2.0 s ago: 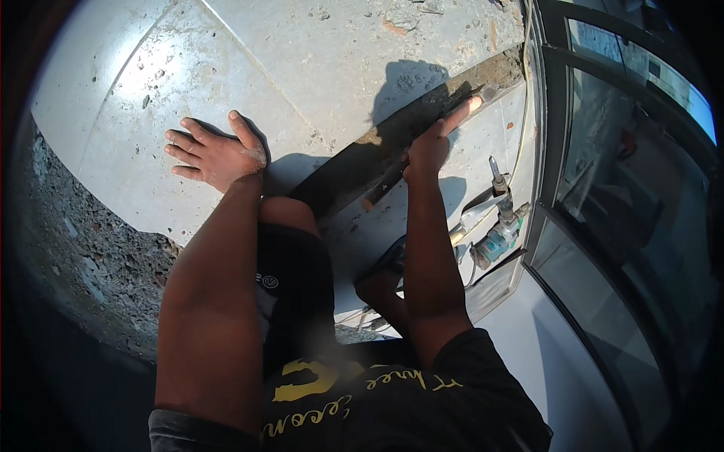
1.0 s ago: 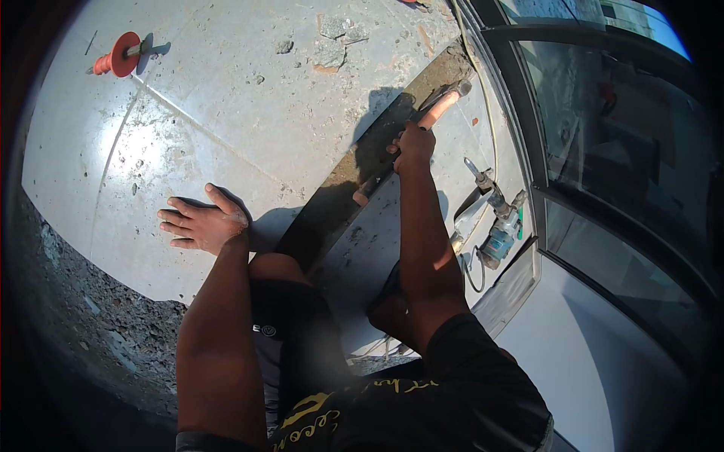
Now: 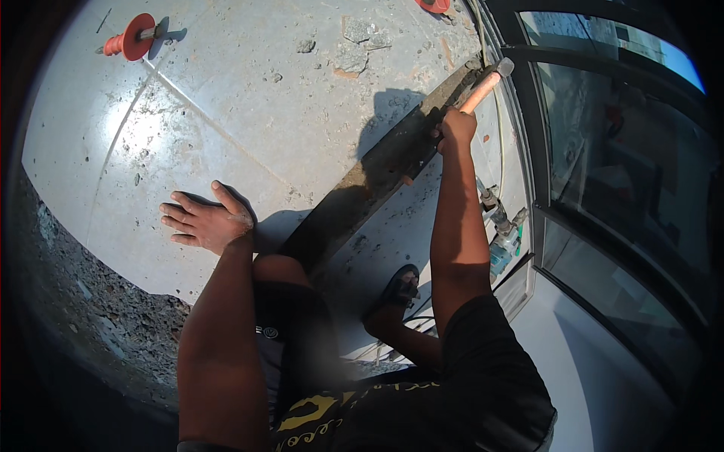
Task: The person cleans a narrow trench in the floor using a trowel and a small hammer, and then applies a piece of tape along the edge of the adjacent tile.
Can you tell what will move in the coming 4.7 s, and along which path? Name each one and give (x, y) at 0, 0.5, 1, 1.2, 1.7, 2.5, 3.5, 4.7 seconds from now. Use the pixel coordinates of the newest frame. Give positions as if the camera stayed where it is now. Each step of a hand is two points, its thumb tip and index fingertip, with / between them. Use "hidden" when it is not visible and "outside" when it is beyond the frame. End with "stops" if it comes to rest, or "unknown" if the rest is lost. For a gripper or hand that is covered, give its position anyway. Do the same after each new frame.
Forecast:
small hatchet hammer with wooden handle: (469, 104) (466, 118) (461, 127) (437, 145) (470, 238) (365, 195) (345, 187) (349, 203)
right hand: (448, 109)/(451, 111) (449, 117)/(450, 120) (442, 131)/(443, 135) (419, 148)/(424, 151) (460, 268)/(465, 258) (381, 184)/(379, 177) (378, 192)/(373, 185) (362, 215)/(359, 203)

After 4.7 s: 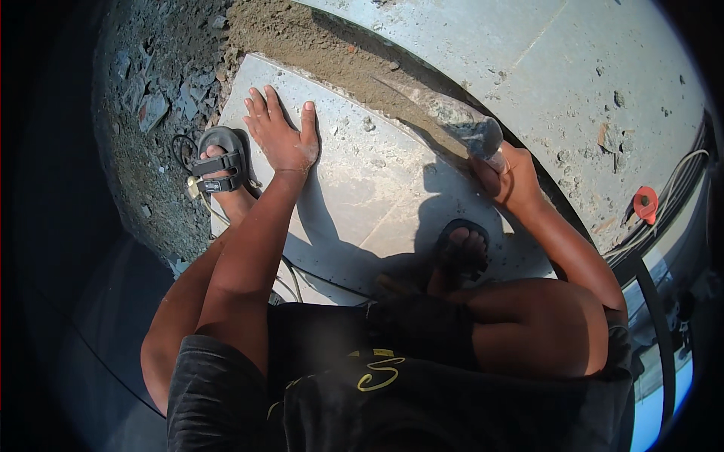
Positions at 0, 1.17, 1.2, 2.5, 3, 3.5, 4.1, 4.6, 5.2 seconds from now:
small hatchet hammer with wooden handle: (481, 145) (503, 168) (509, 174) (420, 74) (427, 74) (412, 66) (439, 96) (456, 97) (461, 121)
right hand: (471, 163)/(478, 157) (500, 191)/(500, 186) (499, 193)/(498, 188) (429, 109)/(437, 125) (422, 107)/(425, 120) (403, 95)/(408, 93) (447, 112)/(471, 123) (461, 125)/(483, 135) (464, 148)/(486, 151)

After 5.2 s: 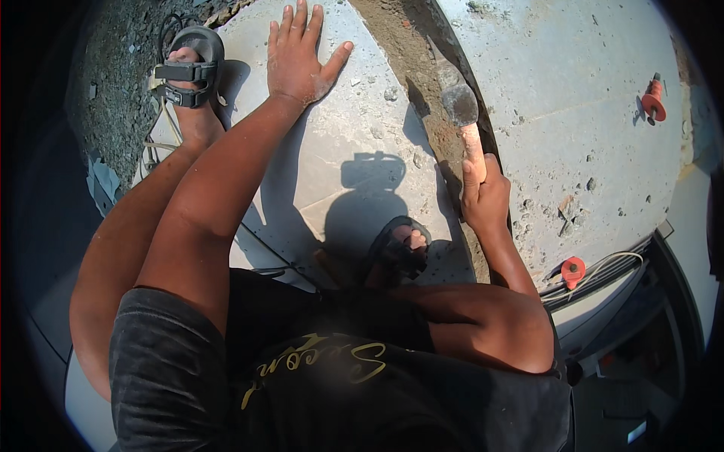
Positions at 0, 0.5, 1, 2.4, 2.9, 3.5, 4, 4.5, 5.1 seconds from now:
small hatchet hammer with wooden handle: (469, 136) (476, 198) (461, 138) (448, 114) (445, 115) (467, 118) (481, 146) (451, 117) (445, 108)
right hand: (464, 159)/(473, 171) (468, 201)/(478, 202) (455, 152)/(465, 158) (454, 132)/(460, 147) (447, 143)/(453, 160) (458, 143)/(453, 142) (455, 148)/(454, 147) (456, 144)/(457, 149) (452, 136)/(453, 152)

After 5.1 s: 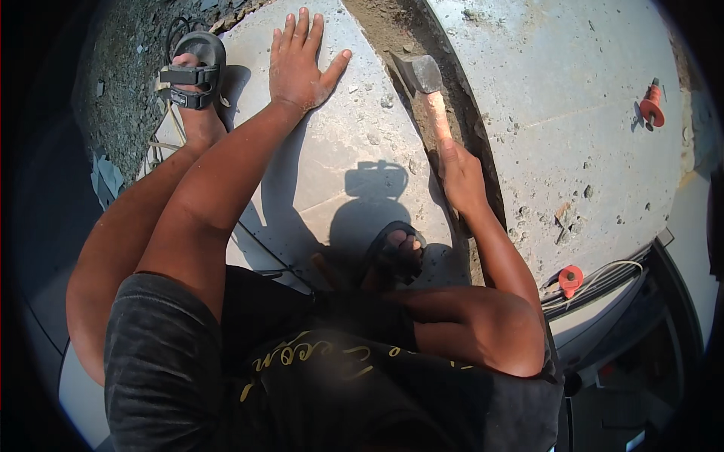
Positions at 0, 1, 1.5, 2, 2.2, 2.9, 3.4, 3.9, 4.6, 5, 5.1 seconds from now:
small hatchet hammer with wooden handle: (437, 115) (451, 79) (419, 42) (418, 50) (429, 48) (370, 32) (385, 45) (414, 48) (363, 30) (366, 1) outside
right hand: (444, 143)/(446, 159) (453, 104)/(440, 133) (427, 65)/(422, 101) (416, 79)/(427, 101) (425, 69)/(433, 93) (379, 70)/(408, 73) (395, 71)/(422, 74) (408, 91)/(432, 99) (380, 69)/(410, 78) (373, 32)/(402, 46) (364, 31)/(389, 52)

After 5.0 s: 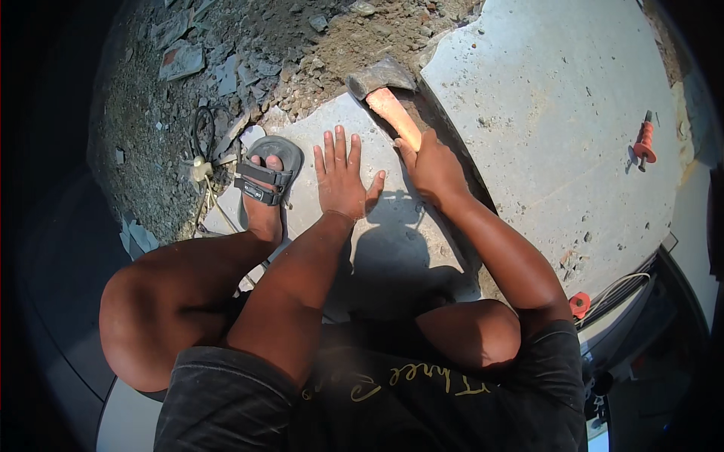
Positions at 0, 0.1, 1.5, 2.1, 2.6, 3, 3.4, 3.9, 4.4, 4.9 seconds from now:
small hatchet hammer with wooden handle: (394, 115) (392, 119) (386, 292) (391, 307) stops
steel trowel with wooden handle: hidden hidden hidden (371, 325) (454, 342) (513, 333) (510, 323) (515, 327) (515, 326) (510, 319)
right hand: (402, 143)/(426, 148) (396, 146)/(416, 157) (339, 295)/(339, 300) (357, 310)/(346, 315) (424, 352)/(424, 355) (503, 347)/(504, 347) (501, 348)/(502, 348) (508, 352)/(508, 351) (502, 349)/(503, 348) (501, 348)/(505, 344)

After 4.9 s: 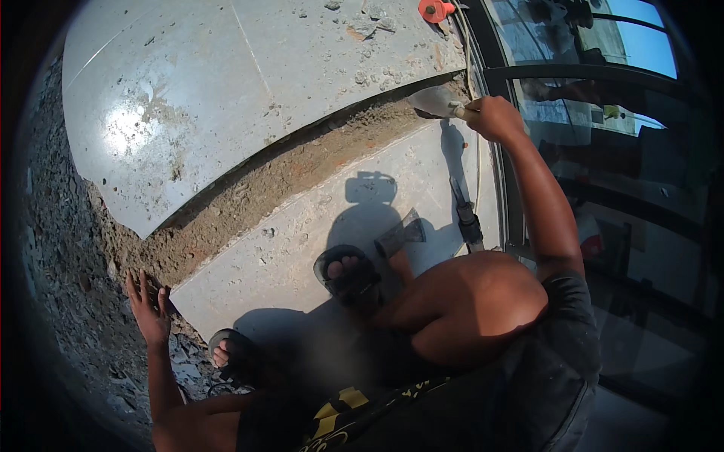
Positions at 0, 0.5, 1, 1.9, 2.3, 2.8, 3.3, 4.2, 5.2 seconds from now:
steel trowel with wooden handle: (440, 104) (416, 103) (421, 101) (406, 139) (486, 173) hidden hidden (483, 168) (483, 168)
chisel with red grip and hand guard: (436, 10) (436, 10) (436, 10) (436, 10) (436, 10) (436, 10) (426, 5) (446, 94) (421, 107)
right hand: (476, 119)/(473, 112) (452, 95)/(450, 91) (450, 90)/(448, 82) (464, 158)/(467, 147) (483, 199)/(481, 207) (443, 68)/(447, 56) (431, 14)/(430, 3) (435, 90)/(441, 94) (406, 115)/(407, 117)

